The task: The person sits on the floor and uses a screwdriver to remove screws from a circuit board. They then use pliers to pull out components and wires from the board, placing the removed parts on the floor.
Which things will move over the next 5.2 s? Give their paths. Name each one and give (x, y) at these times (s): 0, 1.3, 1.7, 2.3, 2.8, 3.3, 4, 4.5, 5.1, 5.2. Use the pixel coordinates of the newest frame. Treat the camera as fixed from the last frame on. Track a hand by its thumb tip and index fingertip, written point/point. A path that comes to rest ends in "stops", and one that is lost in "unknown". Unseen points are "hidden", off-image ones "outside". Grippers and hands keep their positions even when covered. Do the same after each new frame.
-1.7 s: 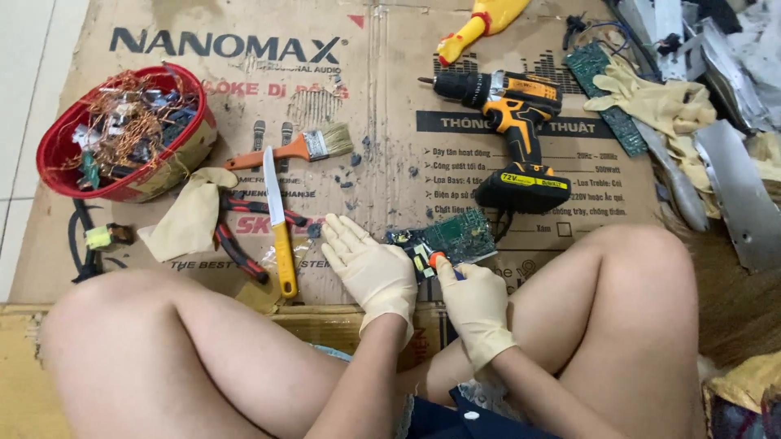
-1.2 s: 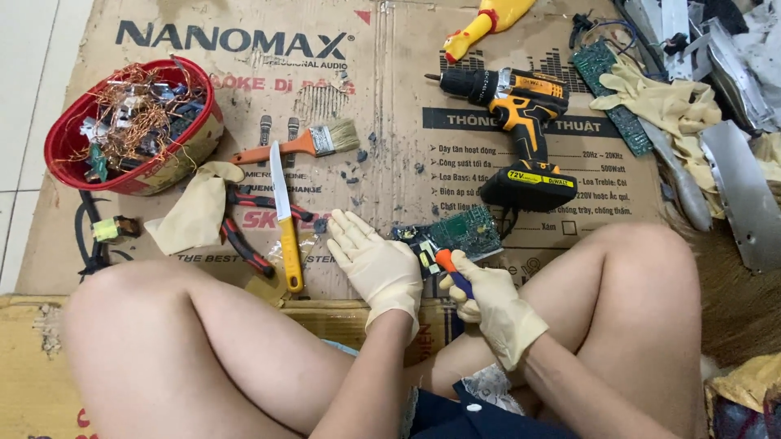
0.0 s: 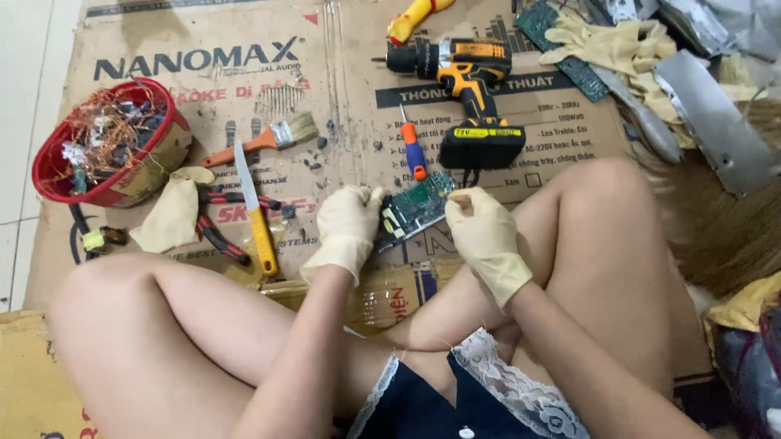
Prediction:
long green circuit board in metal frame: (415, 210) (423, 236) (423, 236) (423, 236) (399, 258) (393, 230) (396, 222) (396, 221) (365, 198) (364, 203)
red and black pliers: (227, 213) (312, 186) (243, 184) (304, 181) (417, 211) (419, 185) (416, 173) (404, 188) (389, 164) (391, 177)
loose cream rubber glove: (171, 213) (171, 213) (209, 196) (230, 168) stops
left hand: (380, 195)/(373, 206) (248, 210)/(253, 220) (271, 203)/(273, 219) (302, 188)/(312, 201) (389, 211)/(391, 233) (364, 234)/(324, 244) (381, 238)/(333, 235) (370, 214)/(334, 227) (263, 179)/(300, 199) (259, 176)/(290, 186)
right hand: (448, 207)/(450, 199) (255, 212)/(276, 205) (259, 198)/(274, 207) (327, 173)/(353, 183) (395, 185)/(401, 208) (448, 199)/(452, 189) (467, 169)/(457, 154) (437, 183)/(422, 152) (432, 164)/(420, 133) (442, 183)/(430, 151)

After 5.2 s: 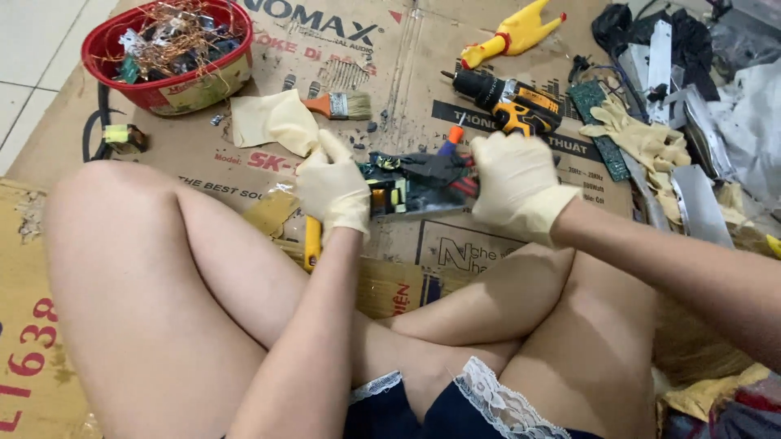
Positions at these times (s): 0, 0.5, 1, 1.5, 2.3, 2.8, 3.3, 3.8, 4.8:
long green circuit board in metal frame: (415, 185) (410, 183) (391, 178) (396, 177) (432, 205) stops
red and black pliers: (445, 172) (452, 180) (469, 194) (471, 215) (547, 283) (494, 295) (490, 200) (518, 201) (518, 201)
small circuit board piece with transformer: hidden (394, 152) (425, 142) (448, 134) (528, 177) (444, 193) (396, 167) (435, 180) (439, 191)
left hand: (326, 130)/(345, 153) (339, 120)/(347, 147) (328, 119)/(341, 156) (320, 137)/(323, 154) (418, 163)/(440, 176) (417, 175)/(417, 168) (393, 172)/(392, 155) (438, 184)/(432, 164) (449, 201)/(439, 178)
right hand: (488, 193)/(485, 162) (482, 219)/(478, 203) (493, 228)/(469, 216) (459, 259)/(447, 247) (544, 341)/(505, 320) (488, 326)/(437, 315) (474, 239)/(484, 232) (439, 209)/(454, 190) (442, 221)/(447, 204)

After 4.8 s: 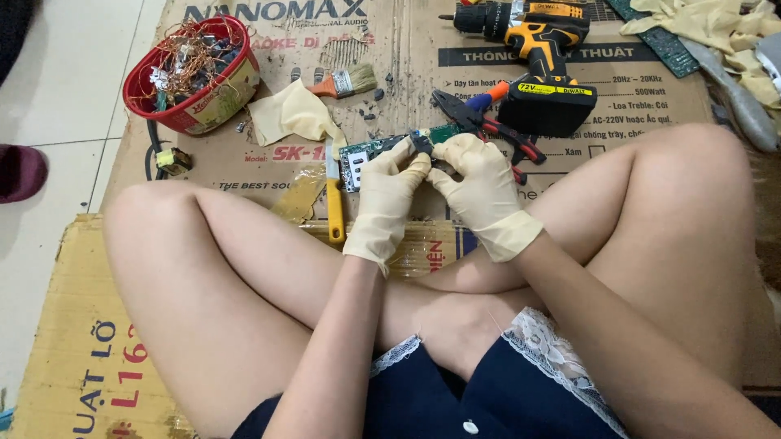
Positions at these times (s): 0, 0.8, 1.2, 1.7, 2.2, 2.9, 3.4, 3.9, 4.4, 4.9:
small circuit board piece with transformer: (421, 145) (427, 157) (423, 160) (412, 166) (403, 172) (405, 173) (411, 170) (420, 167) (423, 159) (412, 180)
left hand: (435, 152)/(424, 132) (439, 164)/(420, 144) (436, 161)/(419, 145) (430, 164)/(404, 154) (420, 168)/(393, 162) (429, 170)/(404, 168) (423, 165)/(410, 159) (427, 173)/(428, 174) (420, 121)/(413, 153) (408, 149)/(415, 180)
right hand: (429, 174)/(429, 155) (437, 173)/(436, 178) (439, 173)/(436, 177) (428, 174)/(427, 184) (424, 178)/(423, 194) (426, 184)/(432, 196) (433, 189)/(436, 199) (421, 191)/(431, 209) (435, 172)/(437, 189) (440, 184)/(438, 203)

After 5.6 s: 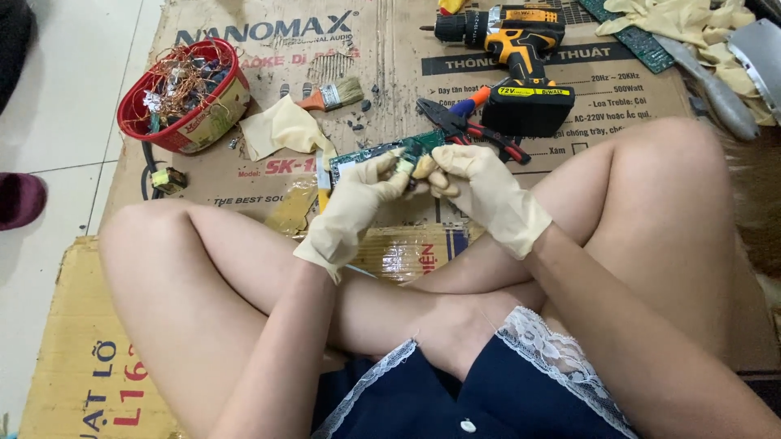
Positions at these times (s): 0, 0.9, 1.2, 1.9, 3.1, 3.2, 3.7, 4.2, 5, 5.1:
orange and blue screwdriver: (475, 100) (475, 100) (475, 100) (475, 100) (433, 93) (431, 92) (473, 125) (459, 154) (424, 182) (424, 181)
long green circuit board in metal frame: (384, 157) (384, 157) (384, 157) (384, 157) (384, 157) (384, 157) (390, 113) (382, 110) stops
red and black pliers: (467, 129) (467, 129) (467, 129) (440, 136) (372, 67) stops
small circuit board piece with transformer: (409, 165) (358, 191) (354, 200) (355, 168) (401, 203) (399, 198) (412, 131) (403, 171) (400, 180) (401, 181)
left hand: (416, 173)/(411, 148) (367, 194)/(363, 184) (370, 196)/(365, 190) (344, 161)/(340, 162) (401, 203)/(403, 208) (411, 193)/(409, 198) (420, 121)/(417, 120) (415, 178)/(402, 182) (396, 184)/(391, 182) (398, 185)/(394, 181)
right hand: (436, 147)/(422, 162) (414, 169)/(408, 174) (272, 60)/(280, 62) (462, 167)/(479, 149) (410, 86)/(433, 85) (407, 89)/(435, 83) (480, 129)/(486, 142) (463, 168)/(466, 162) (437, 190)/(433, 200) (434, 193)/(434, 199)

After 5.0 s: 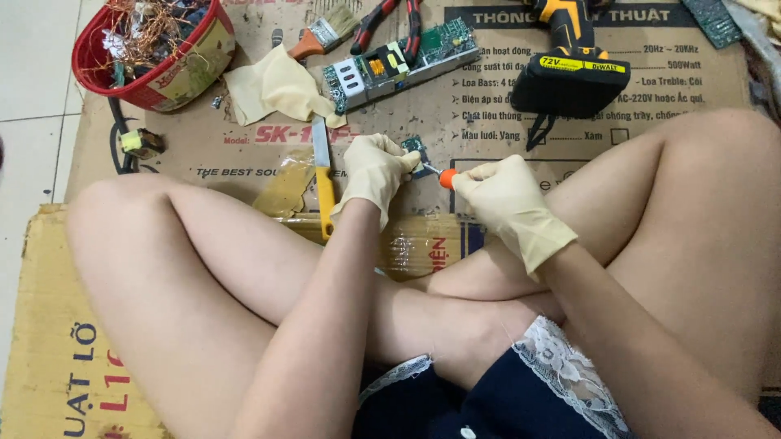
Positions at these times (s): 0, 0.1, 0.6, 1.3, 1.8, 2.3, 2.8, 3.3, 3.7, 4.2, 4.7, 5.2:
orange and blue screwdriver: (450, 179) (450, 179) (442, 190) (447, 179) (428, 135) (447, 145) (415, 155) (409, 146) (420, 156) (426, 158) (476, 160) (476, 160)
small circuit board piece with transformer: (415, 155) (417, 156) (418, 164) (416, 159) (413, 164) (408, 161) (406, 167) (407, 155) (408, 145) (381, 139) (355, 134) (357, 137)
left hand: (410, 159)/(405, 156) (412, 160)/(408, 156) (409, 160)/(407, 155) (404, 152)/(400, 152) (396, 150)/(390, 155) (401, 152)/(394, 161) (401, 151)/(391, 165) (410, 144)/(406, 157) (424, 147)/(415, 160) (425, 145)/(414, 158) (361, 121)/(362, 135) (366, 128)/(358, 137)
right hand: (461, 180)/(455, 189) (458, 184)/(456, 188) (453, 189)/(454, 201) (465, 168)/(458, 194) (414, 161)/(449, 158) (450, 165)/(461, 175) (422, 172)/(433, 173) (410, 151)/(428, 159) (420, 160)/(435, 147) (422, 162)/(434, 142) (459, 75)/(469, 81) (431, 20)/(442, 24)

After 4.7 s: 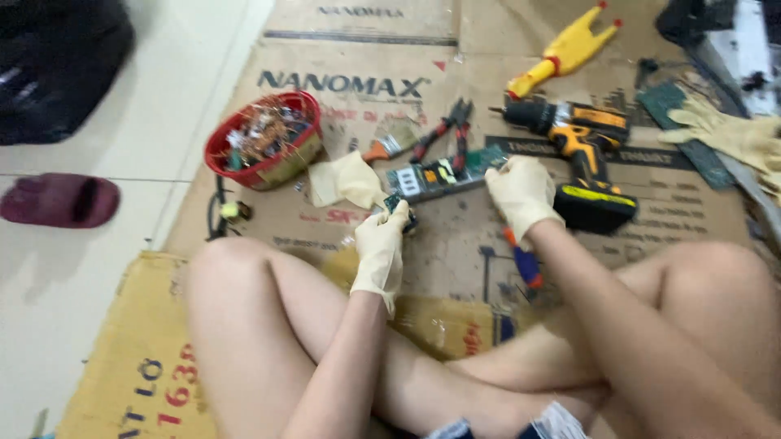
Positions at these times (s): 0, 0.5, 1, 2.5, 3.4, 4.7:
red and black pliers: (449, 129) (441, 123) (531, 152) (455, 331) (470, 338) outside
small circuit board piece with transformer: (400, 212) (401, 215) (411, 209) (397, 210) (407, 204) (419, 218)
left hand: (408, 202)/(405, 214) (410, 208)/(401, 216) (405, 200)/(410, 214) (417, 205)/(389, 203) (428, 215)/(407, 213) (424, 204)/(427, 205)
right hand: (490, 174)/(497, 179) (464, 130)/(472, 133) (553, 124)/(562, 161) (485, 304)/(481, 270) (490, 306)/(494, 279) (503, 327)/(498, 317)

